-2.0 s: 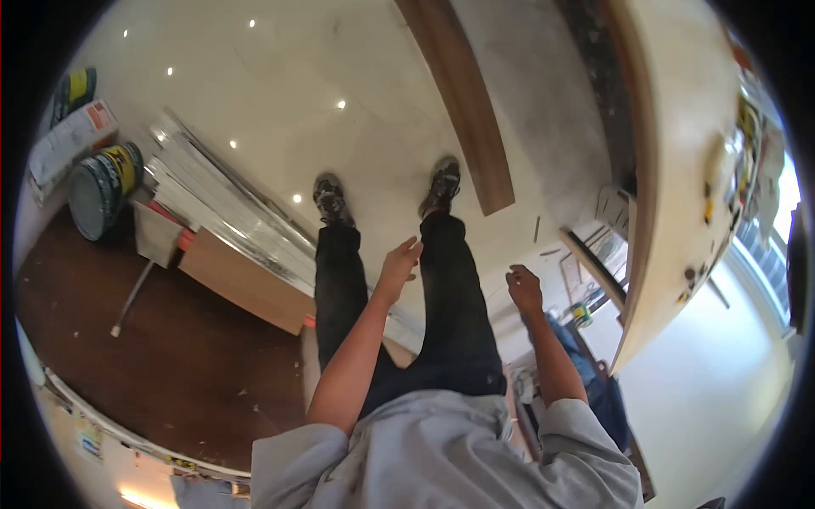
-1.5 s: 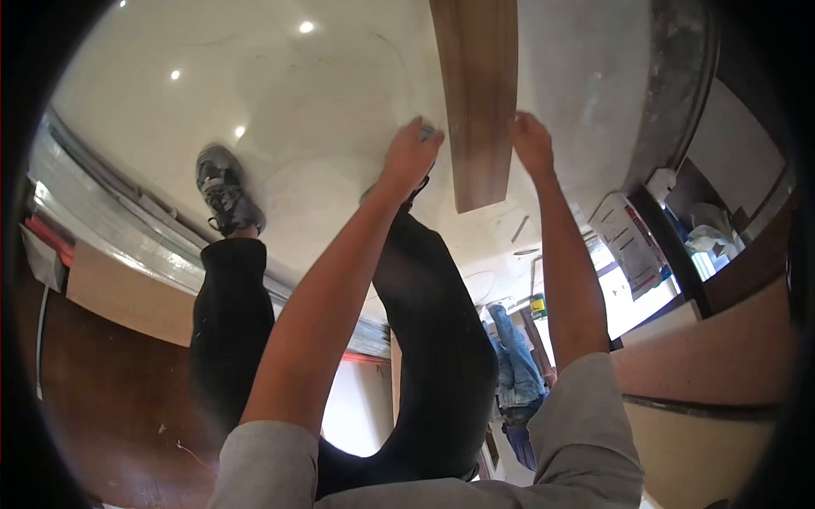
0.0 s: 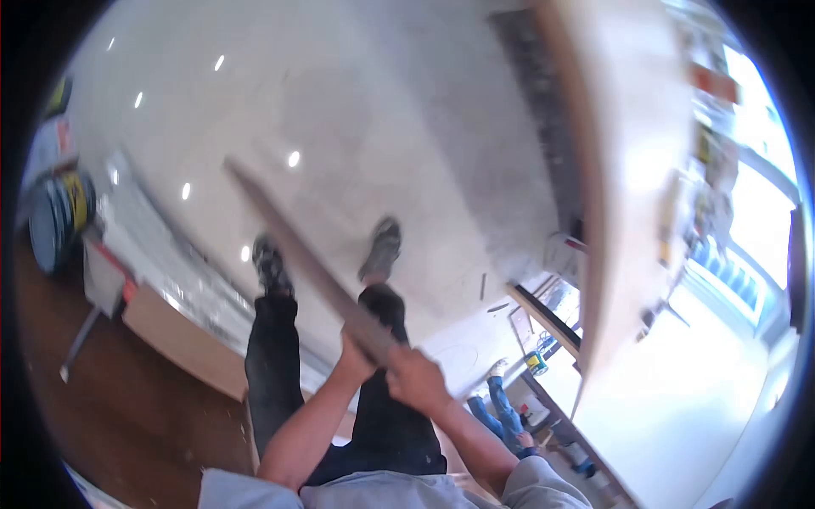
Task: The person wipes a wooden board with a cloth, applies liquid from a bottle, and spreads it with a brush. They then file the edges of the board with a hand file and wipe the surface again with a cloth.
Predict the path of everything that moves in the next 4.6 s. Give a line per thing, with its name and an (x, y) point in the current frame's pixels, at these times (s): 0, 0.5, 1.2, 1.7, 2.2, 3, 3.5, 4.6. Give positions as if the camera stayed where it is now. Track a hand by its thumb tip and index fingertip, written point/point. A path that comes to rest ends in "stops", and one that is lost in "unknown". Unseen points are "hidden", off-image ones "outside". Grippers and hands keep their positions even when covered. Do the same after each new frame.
long brown wooden board: (334, 295) hidden hidden (683, 372) (594, 324) (565, 344) (578, 363) (559, 356)
left hand: (347, 314)/(373, 313) (566, 501)/(576, 466) (631, 308)/(621, 301) (637, 323)/(632, 318) (608, 304)/(611, 316) (598, 190)/(539, 174) (657, 288)/(677, 236) (636, 292)/(659, 246)
right hand: (392, 373)/(395, 356) outside (636, 429)/(667, 398) (616, 384)/(655, 360) (541, 443)/(556, 426) (576, 416)/(567, 413) (606, 389)/(601, 391) (598, 392)/(609, 389)

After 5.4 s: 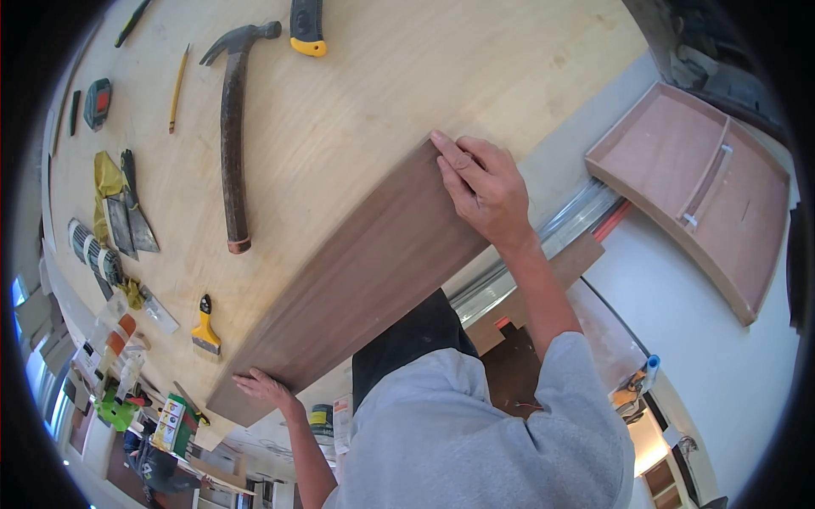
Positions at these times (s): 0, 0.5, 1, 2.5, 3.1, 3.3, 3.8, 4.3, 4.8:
long brown wooden board: (363, 272) (343, 268) (338, 266) (337, 296) (326, 306) (326, 307) (312, 310) (310, 280) (310, 280)
left hand: (264, 376)/(242, 367) (266, 373)/(242, 365) (253, 367)/(234, 375) (449, 180)/(441, 144) (447, 182)/(440, 139) (449, 181)/(440, 139) (452, 219)/(432, 192) (460, 359)/(463, 360) (426, 354)/(408, 352)
right hand: (446, 164)/(438, 139) (447, 169)/(438, 147) (460, 147)/(465, 151) (496, 33)/(494, 28) (494, 31)/(492, 27) (495, 30)/(490, 25) (489, 32)/(483, 25) (492, 35)/(485, 27) (494, 39)/(489, 31)

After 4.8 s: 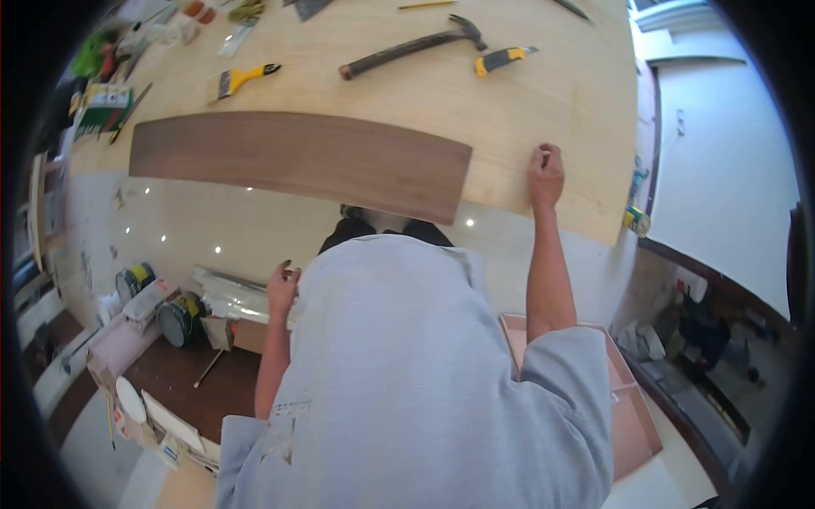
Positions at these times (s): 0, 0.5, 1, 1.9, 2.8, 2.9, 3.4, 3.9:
long brown wooden board: (299, 154) (299, 154) (299, 154) (298, 158) (296, 194) stops
hand file with yellow-black handle: (131, 112) (131, 112) (131, 112) (131, 112) (131, 112) (132, 111) (118, 102) (291, 126)
left hand: (299, 272)/(289, 260) (275, 209)/(268, 204) (262, 94)/(263, 80) (313, 139)/(310, 112) (138, 101)/(138, 90) (139, 101)/(140, 90) (124, 96)/(126, 85) (279, 115)/(288, 110)
right hand: (539, 151)/(541, 148) (518, 168)/(522, 174) (451, 184)/(456, 178) (454, 180)/(464, 169) (392, 195)/(398, 179) (366, 193)/(370, 176) (270, 170)/(269, 153) (283, 143)/(301, 106)

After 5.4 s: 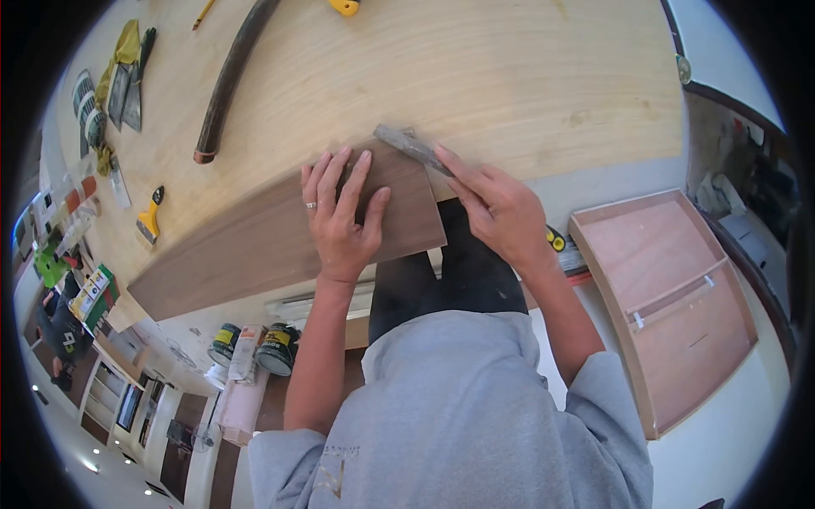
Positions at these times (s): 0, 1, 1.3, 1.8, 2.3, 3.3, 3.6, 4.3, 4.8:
hand file with yellow-black handle: (465, 182) (481, 197) (481, 191) (494, 192) (497, 184) (501, 177) (498, 180) (499, 177) (505, 178)
left hand: (381, 189)/(370, 156) (401, 152)/(404, 127) (400, 152)/(403, 126) stops
right hand: (462, 186)/(445, 147) (482, 213)/(467, 167) (484, 209)/(467, 162) (495, 208)/(474, 161) (498, 202)/(471, 155) (505, 197)/(472, 150) stops

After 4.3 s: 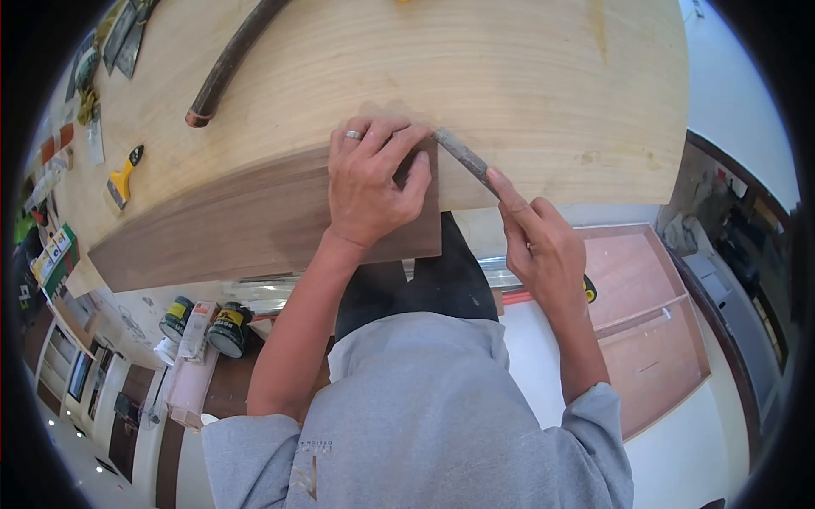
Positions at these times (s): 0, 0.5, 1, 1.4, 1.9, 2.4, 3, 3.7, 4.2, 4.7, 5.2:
long brown wooden board: (259, 219) (259, 220) (258, 215) (256, 213) (272, 219) (262, 208) (166, 145) stops
hand file with yellow-black handle: (512, 201) (517, 203) (537, 196) (576, 109) (565, 54) (563, 55) (580, 73) stops
left hand: (418, 156)/(427, 134) (417, 155)/(428, 133) (415, 148)/(426, 136) (430, 142)/(421, 137) (436, 157)/(427, 136) (436, 159)/(402, 76) (368, 318)/(373, 323) (319, 414)/(313, 405) (327, 487)/(304, 470) (288, 401)/(279, 392) (379, 359)/(387, 357)
right hand: (516, 220)/(495, 171) (518, 219)/(497, 171) (542, 211)/(536, 172) (565, 114)/(568, 83) (554, 57)/(550, 31) (554, 56)/(552, 27) (575, 65)/(582, 50) (388, 460)/(369, 462) (299, 375)/(292, 352) (271, 449)/(285, 445) (158, 393)/(167, 388)

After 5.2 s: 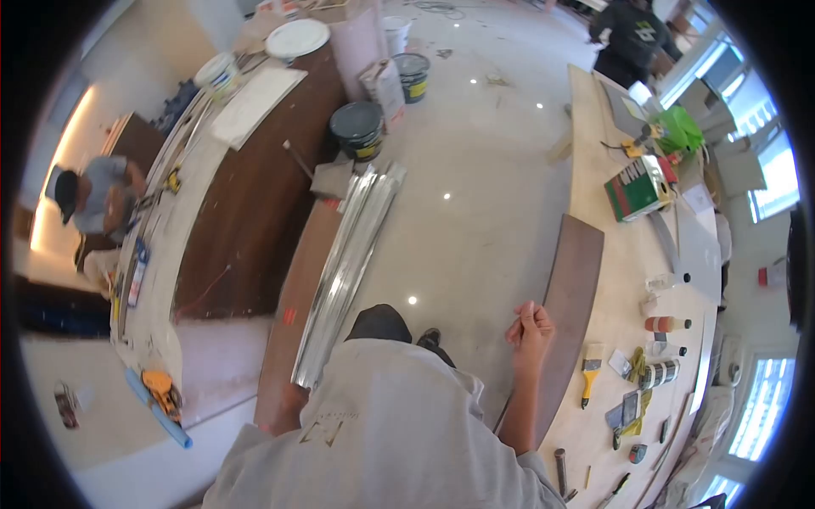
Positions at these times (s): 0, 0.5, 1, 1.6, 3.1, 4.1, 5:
long brown wooden board: (564, 333) (564, 333) (564, 333) (564, 333) (564, 333) (564, 333) (529, 359)
left hand: (313, 390)/(303, 387) (366, 248)/(361, 243) (416, 153)/(422, 146) (421, 107)/(416, 107) (503, 79)/(509, 92) (571, 229)/(568, 236) (536, 251)/(536, 251)
right hand: (525, 304)/(512, 309) (489, 204)/(490, 203) (518, 124)/(517, 136) (535, 62)/(535, 66) (486, 81)/(492, 93) (539, 267)/(533, 280) (527, 415)/(525, 409)

